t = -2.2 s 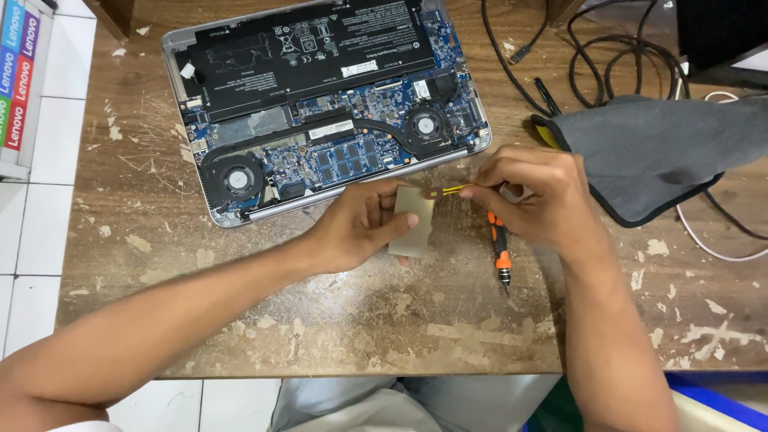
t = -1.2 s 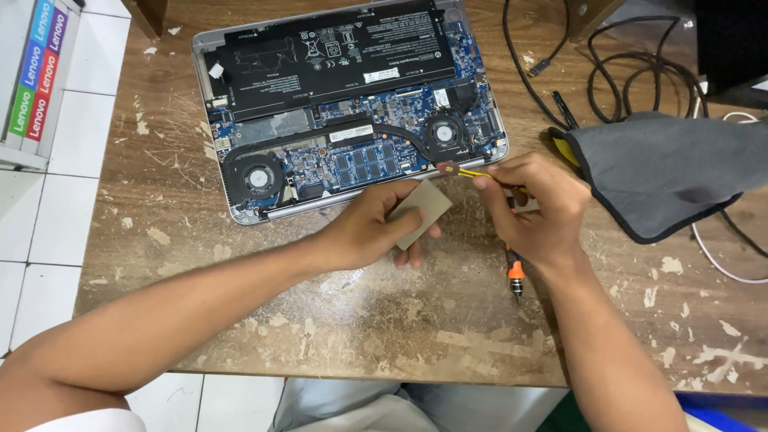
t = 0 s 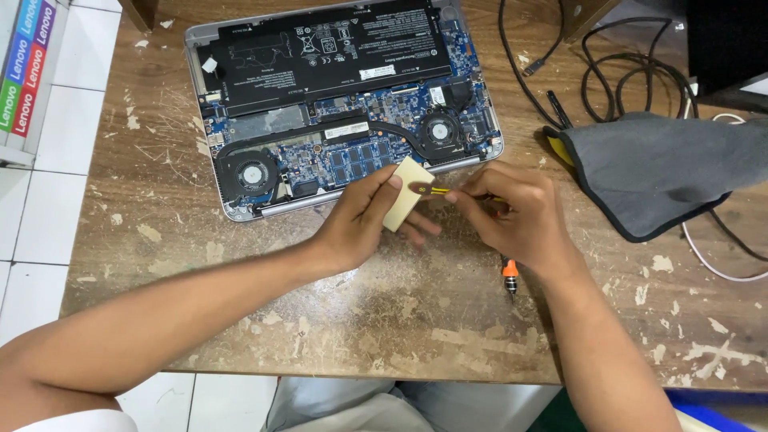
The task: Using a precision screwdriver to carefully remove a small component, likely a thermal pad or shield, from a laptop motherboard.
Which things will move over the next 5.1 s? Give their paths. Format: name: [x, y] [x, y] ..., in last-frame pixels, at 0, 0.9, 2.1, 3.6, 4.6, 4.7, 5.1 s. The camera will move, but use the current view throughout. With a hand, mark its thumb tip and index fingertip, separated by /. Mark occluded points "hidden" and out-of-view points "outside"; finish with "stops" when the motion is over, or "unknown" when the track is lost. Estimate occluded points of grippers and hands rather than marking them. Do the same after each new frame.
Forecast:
thin rectangular metal shield plate: [407, 193] [400, 180] [401, 178] [420, 211] [416, 183] stops
small yellow-handled brush: [445, 192] [428, 219] [455, 182] [453, 183] [438, 202] [436, 199] [435, 196]
left hand: [393, 179]/[429, 182] [382, 169]/[418, 154] [393, 179]/[381, 175] [413, 220]/[427, 205] [400, 187]/[434, 182] [407, 192]/[434, 186] [424, 224]/[430, 191]
right hand: [450, 193]/[462, 201] [428, 215]/[444, 222] [460, 183]/[476, 192] [457, 182]/[470, 193] [442, 205]/[455, 208] [440, 202]/[455, 206] [438, 196]/[451, 203]

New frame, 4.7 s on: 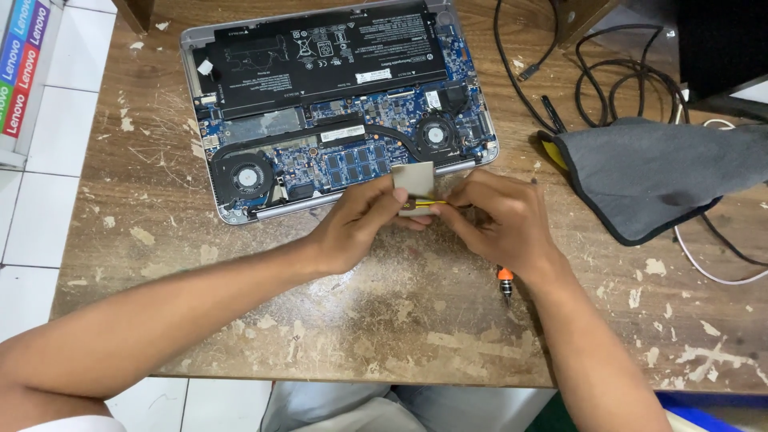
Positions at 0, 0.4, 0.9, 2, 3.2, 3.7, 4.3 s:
thin rectangular metal shield plate: [414, 187] [415, 190] [408, 191] [396, 188] [401, 214] [406, 229] [400, 179]
small yellow-handled brush: [432, 203] [431, 199] [450, 178] [437, 206] [454, 199] [436, 215] [450, 202]
left hand: [403, 195]/[430, 189] [419, 227]/[426, 195] [409, 212]/[416, 225] [407, 183]/[428, 202] [417, 234]/[423, 246] [411, 255]/[410, 253] [402, 190]/[416, 184]
right hand: [436, 205]/[451, 209] [434, 199]/[447, 206] [457, 179]/[470, 188] [436, 204]/[452, 211] [452, 200]/[470, 206] [435, 210]/[454, 219] [449, 199]/[465, 207]

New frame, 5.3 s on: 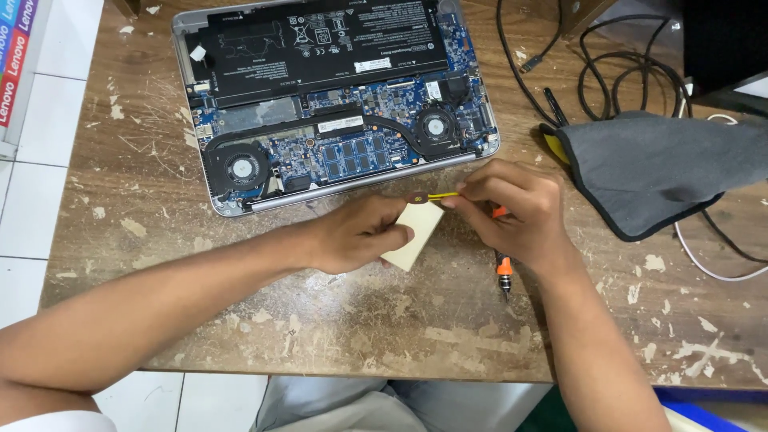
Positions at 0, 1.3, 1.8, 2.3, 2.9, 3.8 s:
thin rectangular metal shield plate: [412, 233] [406, 183] [392, 174] [391, 179] [395, 194] [392, 175]
small yellow-handled brush: [445, 196] [444, 185] [451, 176] [445, 188] stops
left hand: [404, 229]/[406, 246] [405, 188]/[424, 182] [399, 185]/[400, 156] [401, 186]/[409, 152] [395, 209]/[409, 152] [391, 194]/[398, 158]
right hand: [442, 192]/[459, 201] [446, 182]/[461, 193] [455, 177]/[473, 187] [447, 189]/[463, 196] stops

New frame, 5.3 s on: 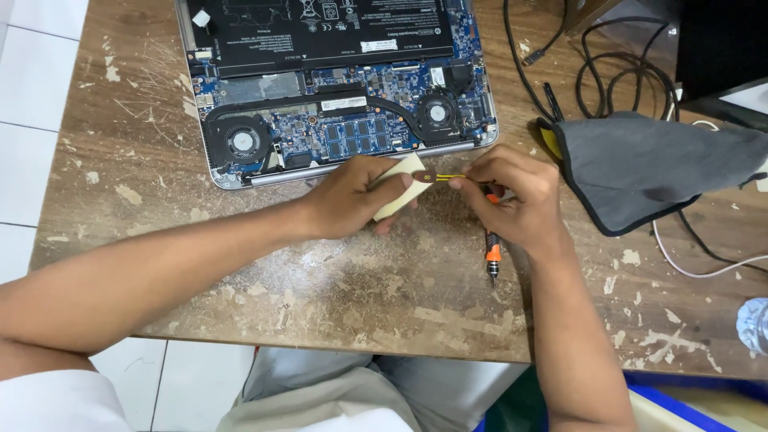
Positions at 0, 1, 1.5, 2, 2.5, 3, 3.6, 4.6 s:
thin rectangular metal shield plate: [401, 186] [399, 172] [400, 189] [396, 181] [401, 190] [403, 177] [403, 153] [408, 171]
left hand: [410, 180]/[406, 216] [414, 185]/[402, 213] [413, 176]/[393, 221] [409, 182]/[395, 214] [411, 202]/[406, 220] [413, 191]/[414, 195] [405, 167]/[414, 159] [407, 173]/[413, 187]

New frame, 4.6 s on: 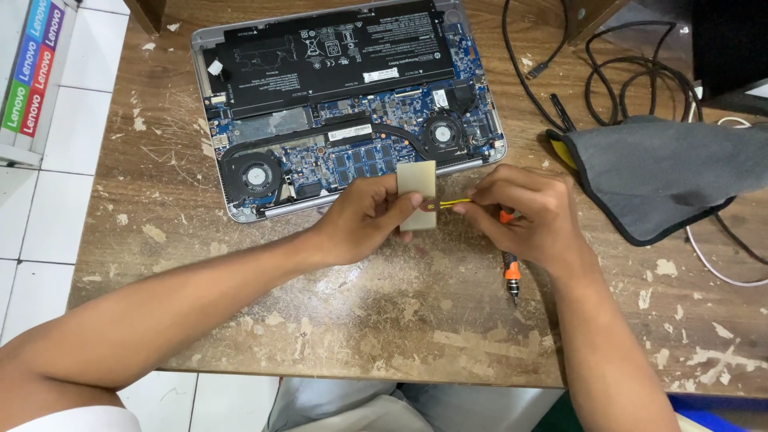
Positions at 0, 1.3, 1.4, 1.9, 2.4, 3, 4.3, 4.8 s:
thin rectangular metal shield plate: [416, 196] [413, 185] [418, 192] [427, 221] [418, 212] [415, 198] [417, 198] [425, 209]
small yellow-handled brush: [456, 203] [449, 208] [455, 196] [461, 194] [462, 193] [461, 189] [457, 185] [466, 182]
left hand: [414, 197]/[422, 211] [404, 175]/[429, 192] [411, 182]/[434, 201] [424, 215]/[421, 239] [417, 207]/[417, 237] [409, 183]/[421, 219] [426, 218]/[448, 184] [433, 259]/[451, 173]
right hand: [456, 200]/[473, 209] [454, 208]/[471, 214] [459, 198]/[475, 207] [463, 192]/[481, 200] [464, 191]/[481, 201] [464, 192]/[480, 201] [460, 187]/[476, 197] [468, 179]/[482, 190]

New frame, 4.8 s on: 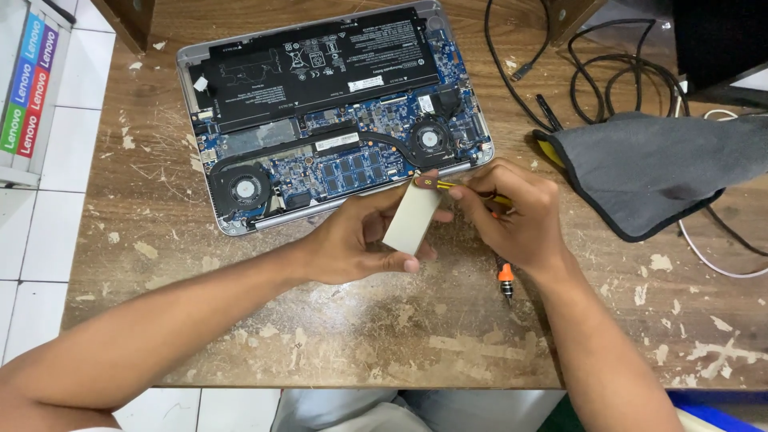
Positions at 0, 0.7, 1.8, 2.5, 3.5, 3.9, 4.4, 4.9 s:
thin rectangular metal shield plate: [412, 216] [410, 217] [410, 215] [401, 200] [388, 180] [384, 179] [395, 191] [400, 212]
small yellow-handled brush: [452, 187] [440, 194] [422, 234] [435, 216] [430, 207] [423, 211] [436, 199] [442, 193]
left hand: [421, 266]/[436, 179] [425, 274]/[427, 182] [425, 270]/[428, 182] [422, 254]/[415, 164] [382, 180]/[403, 163] [378, 183]/[392, 158] [388, 196]/[404, 177] [395, 211]/[424, 207]
right hand: [454, 184]/[468, 194] [440, 192]/[451, 202] [415, 230]/[436, 242] [437, 220]/[455, 230] [437, 209]/[451, 218] [428, 211]/[442, 222] [441, 199]/[458, 209] [444, 193]/[461, 204]

